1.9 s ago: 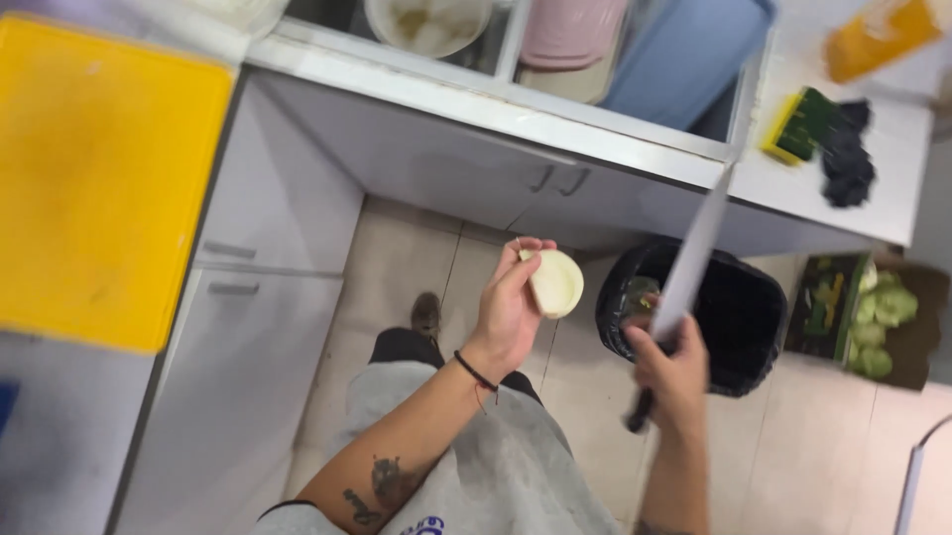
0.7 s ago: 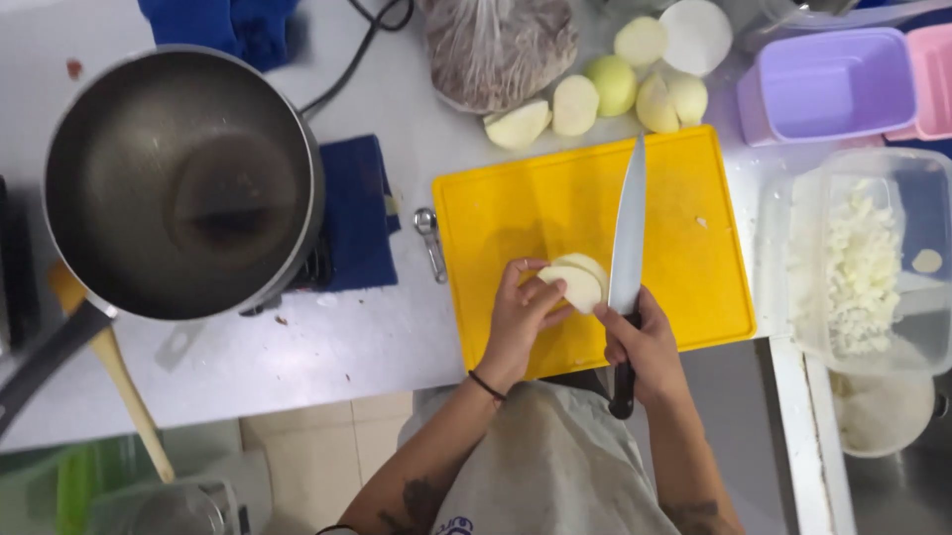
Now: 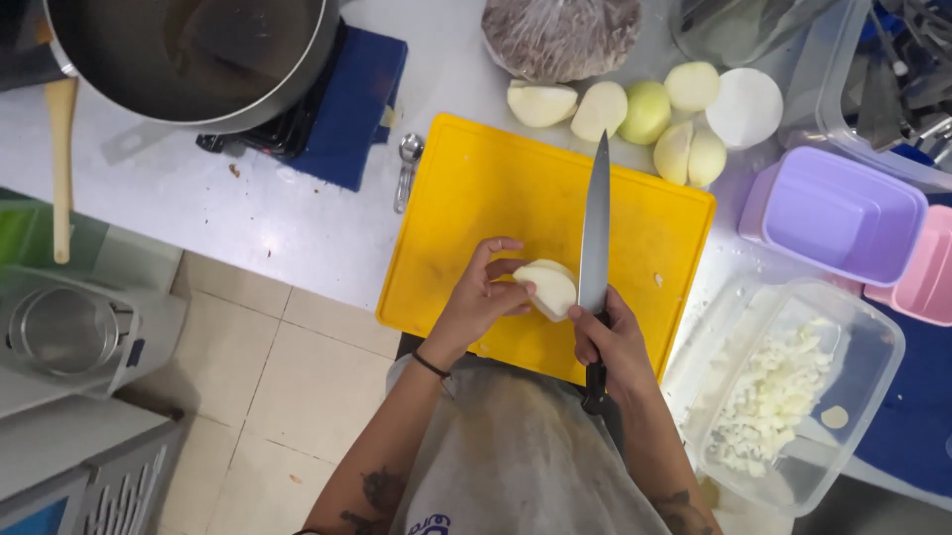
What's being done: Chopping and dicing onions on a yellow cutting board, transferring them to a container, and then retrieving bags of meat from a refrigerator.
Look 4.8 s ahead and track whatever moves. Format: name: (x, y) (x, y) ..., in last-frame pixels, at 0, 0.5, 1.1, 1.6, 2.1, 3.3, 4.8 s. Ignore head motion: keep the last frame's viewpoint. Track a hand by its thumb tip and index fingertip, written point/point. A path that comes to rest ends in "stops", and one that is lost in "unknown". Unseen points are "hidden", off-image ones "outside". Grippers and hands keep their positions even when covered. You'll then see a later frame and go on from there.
chef's knife with black handle: (595, 256) (582, 241) (550, 239) (638, 311) (637, 316) (593, 275) (586, 302)
peeled onion half: (549, 287) (532, 280) (515, 274) (548, 276) (536, 273) (543, 268) (557, 294)
left hand: (534, 287)/(521, 245) (534, 284)/(536, 247) (520, 290)/(523, 256) (546, 282)/(547, 257) (515, 300)/(543, 252) (543, 282)/(548, 254) (573, 272)/(576, 241)
right hand: (571, 311)/(577, 289) (538, 307)/(582, 297) (512, 295)/(540, 298) (607, 355)/(612, 345) (613, 361)/(621, 345) (592, 330)/(597, 333) (576, 345)/(565, 358)

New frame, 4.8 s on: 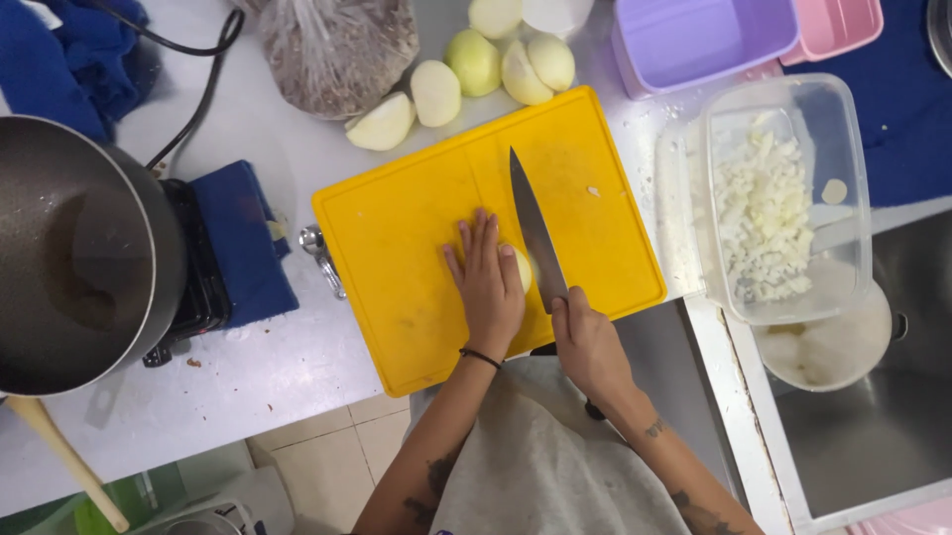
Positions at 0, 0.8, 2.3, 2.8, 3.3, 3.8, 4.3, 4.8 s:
chef's knife with black handle: (543, 260) (532, 269) (530, 278) (562, 280) (569, 282) (612, 272) (599, 281) (572, 262)
peeled onion half: (516, 269) (511, 268) (478, 285) (447, 268) (438, 272) stops
thin onion wedge: hidden hidden hidden (515, 281) (505, 268) (520, 276) (531, 267) (532, 259)
left hand: (507, 248)/(494, 218) (500, 245)/(485, 213) (476, 286)/(454, 267) (445, 268)/(437, 248) (520, 273)/(523, 264) (506, 272)/(491, 257) (527, 285)/(527, 254) (528, 283)/(514, 261)
right hand: (559, 302)/(560, 318) (545, 321)/(553, 337) (537, 316)/(547, 312) (588, 312)/(589, 335) (581, 297)/(584, 348) (624, 307)/(606, 314) (608, 305)/(602, 357) (590, 300)/(596, 320)

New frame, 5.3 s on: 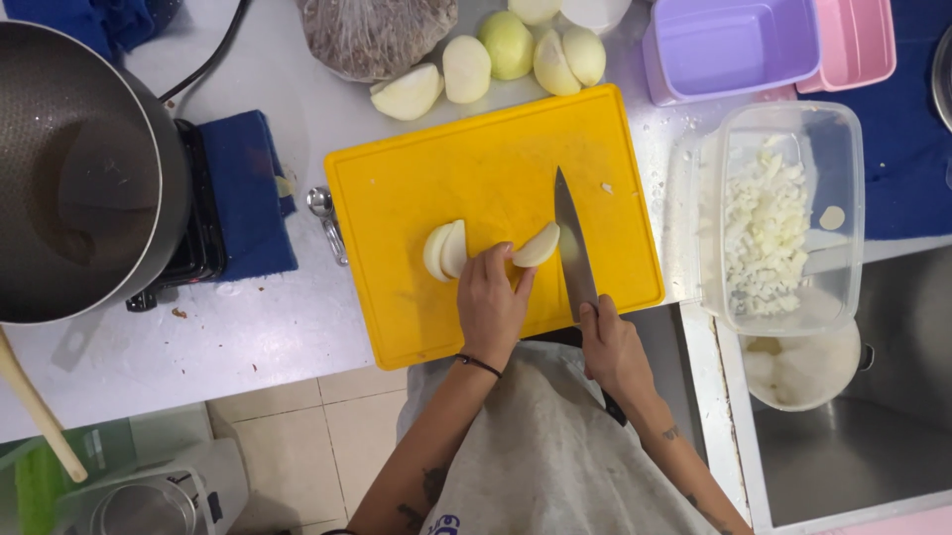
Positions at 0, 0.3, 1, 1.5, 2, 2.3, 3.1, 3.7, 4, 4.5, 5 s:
chef's knife with black handle: (576, 265) (588, 261) (558, 222) (565, 211) (542, 209) (549, 214) (545, 220) stops
left hand: (532, 270)/(509, 247) (552, 260)/(542, 237) (552, 258)/(551, 243) (553, 259)/(552, 247) (550, 259)/(551, 246) (547, 259)/(548, 246) (549, 261)/(548, 252) (546, 266)/(544, 266) (542, 261)/(543, 257) stops
right hand: (585, 306)/(586, 333) (601, 307)/(604, 323) (590, 268)/(598, 267) (594, 258)/(606, 265) (571, 250)/(585, 251) (582, 260)/(595, 267) (578, 263)/(586, 265) (580, 264)/(586, 256) (578, 270)/(588, 270) (570, 268)/(583, 273) (570, 268)/(581, 264)

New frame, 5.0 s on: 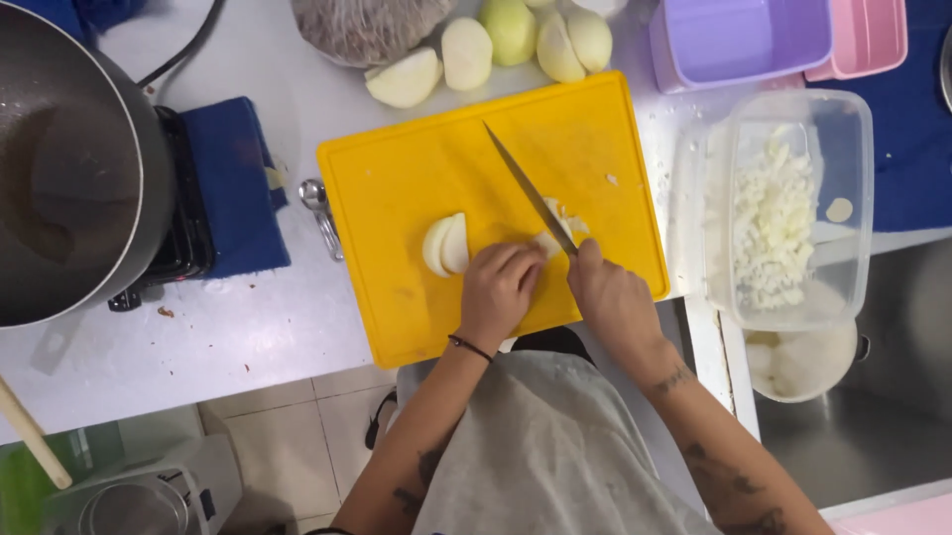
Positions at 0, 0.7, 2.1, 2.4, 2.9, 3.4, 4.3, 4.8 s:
chef's knife with black handle: (544, 213) (547, 213) (540, 220) (531, 222) (534, 229) (537, 214) (525, 228) (517, 214)
thin onion wedge: (546, 244) (544, 245) (537, 251) (533, 252) stops
right hand: (575, 264)/(586, 260) (576, 266)/(590, 257) (566, 276)/(578, 280) (553, 274)/(564, 284) (560, 278)/(571, 283) (560, 266)/(573, 271) (552, 275)/(564, 287) (543, 266)/(556, 274)

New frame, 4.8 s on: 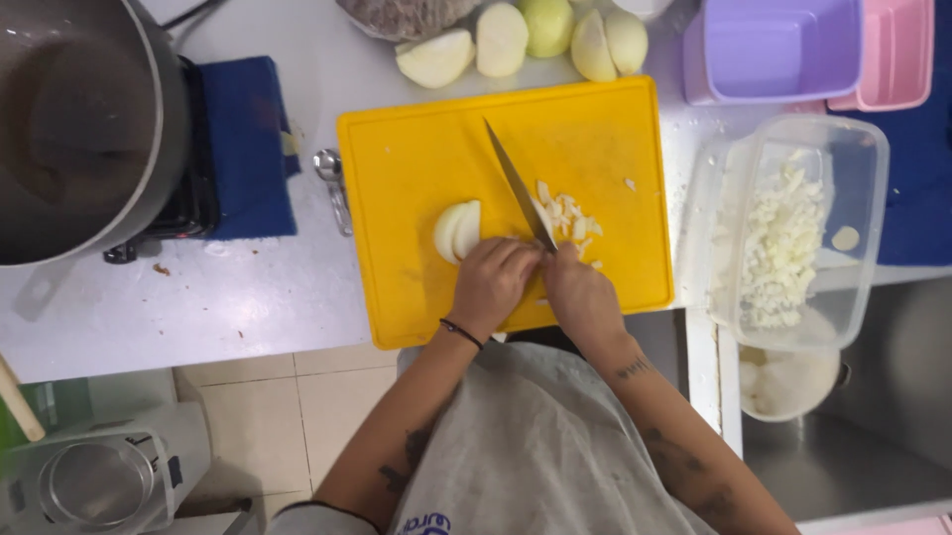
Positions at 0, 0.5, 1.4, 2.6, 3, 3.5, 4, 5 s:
chef's knife with black handle: (530, 208) (539, 226) (558, 203) (660, 239) (656, 235) (625, 235) (602, 273) (622, 246)
small pile of diced onion: (568, 221) (568, 221) (567, 220) (570, 219) (570, 219) (570, 219) (578, 235) (633, 199)
left hand: (536, 252)/(537, 255) (537, 258)/(537, 252) (536, 238)/(542, 231) (544, 162)/(537, 139) (569, 135)/(573, 115) (546, 174)/(564, 162) (566, 222)/(599, 209) (611, 173)/(659, 144)
right hand: (549, 264)/(562, 272) (559, 275)/(573, 281) (577, 265)/(603, 260) (671, 301)/(678, 281) (669, 297)/(675, 276) (645, 296)/(650, 277) (616, 324)/(624, 288) (618, 297)/(635, 258)

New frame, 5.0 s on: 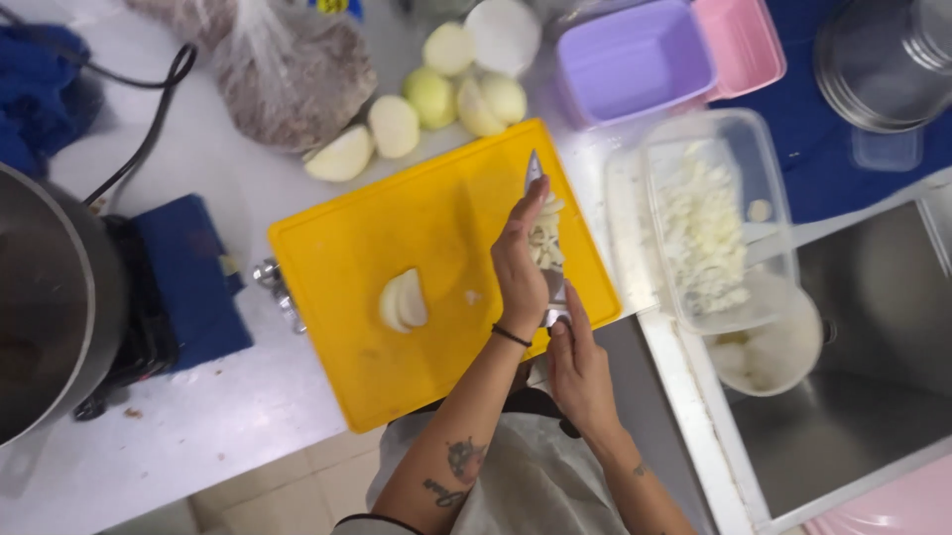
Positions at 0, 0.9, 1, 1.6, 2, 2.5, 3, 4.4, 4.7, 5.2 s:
chef's knife with black handle: (550, 279) (789, 373) (825, 425) (563, 318) (525, 324) (771, 315) (799, 446) (490, 266) (489, 272) (485, 277)
peeled onion half: (403, 300) (403, 300) (403, 300) (403, 300) (403, 300) (403, 300) (403, 300) (483, 298) stops
small pile of diced onion: (546, 235) (740, 232) hidden hidden hidden hidden hidden hidden hidden hidden
left hand: (510, 223)/(545, 186) (718, 200)/(726, 165) (690, 187)/(678, 144) (491, 254)/(506, 226) (496, 262)/(514, 224) (746, 234)/(772, 192) (711, 227)/(712, 170) (484, 318)/(473, 291) stops
right hand: (558, 327)/(566, 286) (806, 447)/(810, 407) (845, 506)/(850, 461) (587, 374)/(587, 338) (546, 375)/(548, 340) (775, 376)/(782, 350) (808, 514)/(816, 492) (529, 315)/(536, 314) (530, 324)/(535, 317) (532, 326)/(534, 331)

